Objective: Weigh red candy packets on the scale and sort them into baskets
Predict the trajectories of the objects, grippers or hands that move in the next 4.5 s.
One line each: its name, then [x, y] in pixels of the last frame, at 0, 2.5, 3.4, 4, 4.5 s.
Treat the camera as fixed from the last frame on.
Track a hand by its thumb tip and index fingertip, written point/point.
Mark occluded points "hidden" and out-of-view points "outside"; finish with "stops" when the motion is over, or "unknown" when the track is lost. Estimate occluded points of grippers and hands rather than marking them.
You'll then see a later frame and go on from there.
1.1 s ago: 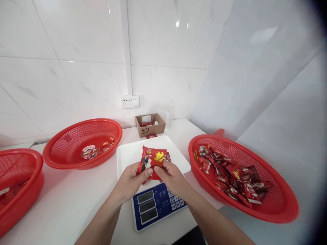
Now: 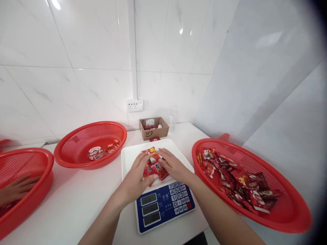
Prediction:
red plastic basket: [18, 187] [18, 187] [38, 227] [21, 233] [12, 237]
left hand: [155, 173]/[152, 155] [83, 188]/[86, 176] [92, 210]/[97, 184] unknown
right hand: [159, 160]/[154, 152] [194, 184]/[189, 174] stops

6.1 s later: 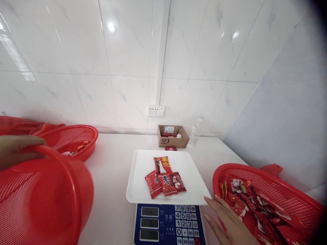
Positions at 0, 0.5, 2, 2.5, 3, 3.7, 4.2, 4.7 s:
red plastic basket: [64, 142] [64, 142] [50, 148] [60, 148] stops
red plastic basket: hidden [98, 117] [118, 141] [118, 141] [112, 142] [116, 143] stops
red date candy packet: [153, 184] [153, 184] [153, 184] [153, 184] [153, 184] [156, 182] [129, 165] [105, 149]

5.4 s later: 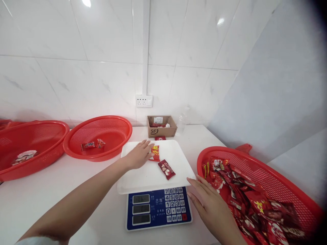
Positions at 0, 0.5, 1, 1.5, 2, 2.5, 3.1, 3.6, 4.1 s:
red and yellow candy packet: [154, 152] [139, 143] [106, 146] stops
dark red candy packet: [167, 169] [167, 169] [167, 169] [140, 139] hidden hidden hidden hidden hidden
left hand: [152, 154]/[153, 145] [139, 142]/[140, 135] [162, 177]/[167, 159] [139, 141]/[142, 139] [131, 143]/[128, 135] [141, 154]/[141, 145] [142, 159]/[143, 149] [142, 161]/[144, 152] [142, 163]/[144, 154]
right hand: [190, 193]/[186, 180] [190, 194]/[186, 181] [190, 193]/[186, 181] [189, 192]/[186, 180] [213, 184]/[205, 168] [222, 181]/[218, 175] [218, 196]/[212, 189] [210, 189]/[203, 181] [237, 226]/[217, 196]

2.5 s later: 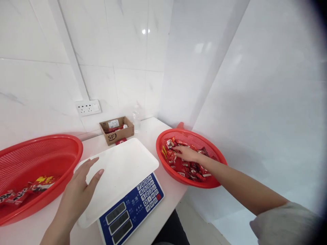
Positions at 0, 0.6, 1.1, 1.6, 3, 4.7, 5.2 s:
square red and white candy packet: hidden hidden hidden hidden [124, 173] [114, 176] [114, 176]
left hand: [101, 169]/[98, 159] [102, 173]/[101, 162] [104, 176]/[103, 165] [104, 178]/[104, 167] [109, 187]/[114, 177] [110, 183]/[115, 173] [109, 183]/[113, 171]
right hand: [174, 155]/[171, 153] [175, 167]/[171, 164] [169, 165]/[164, 162] [189, 179]/[175, 167] [123, 176]/[117, 165] unknown

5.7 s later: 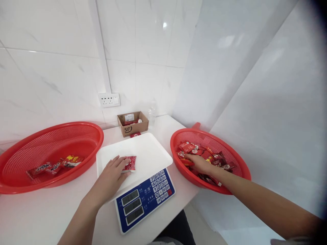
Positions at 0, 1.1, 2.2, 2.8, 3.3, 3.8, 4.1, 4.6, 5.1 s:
large red LOVE candy packet: hidden [113, 153] [131, 162] [128, 163] [126, 163] [131, 163] [134, 172] [131, 179] [136, 169]
small narrow red and white candy packet: hidden [137, 159] hidden hidden hidden hidden [142, 153] stops
left hand: [128, 171]/[130, 160] [112, 154]/[113, 153] [132, 168]/[131, 156] [129, 165]/[130, 154] [119, 159]/[121, 157] [124, 160]/[124, 161] [125, 166]/[126, 153] [134, 184]/[137, 175] [126, 170]/[128, 157]
right hand: [188, 166]/[180, 160] [135, 159]/[135, 152] [133, 159]/[130, 163] [131, 165]/[128, 163] [132, 167]/[131, 169] [135, 163]/[135, 167] [135, 170]/[139, 177] [139, 181]/[131, 172] [164, 155]/[159, 147]

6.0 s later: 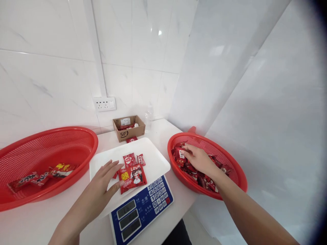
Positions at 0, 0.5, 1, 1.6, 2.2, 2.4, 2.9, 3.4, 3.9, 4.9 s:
large red LOVE candy packet: [132, 178] [132, 178] [132, 178] [132, 178] [132, 178] [132, 178] [132, 178] [132, 178] [132, 178] [124, 179]
red candy packet with white label: [182, 154] [147, 165] [147, 167] [147, 170] [146, 173] [146, 172] [144, 174] [143, 174] [144, 173] [138, 173]
left hand: [120, 179]/[123, 164] [127, 187]/[127, 169] [141, 184]/[134, 160] [143, 184]/[136, 164] [141, 184]/[134, 164] [139, 186]/[132, 165] [138, 186]/[132, 164] [138, 187]/[133, 164] [139, 186]/[134, 164] [128, 188]/[123, 162]
right hand: [182, 150]/[182, 154] [144, 165]/[141, 156] [137, 170]/[134, 157] [147, 165]/[140, 160] [146, 169]/[137, 162] [145, 169]/[136, 162] [138, 164]/[133, 158] [136, 166]/[132, 159] [140, 161]/[136, 158] [138, 172]/[131, 168]

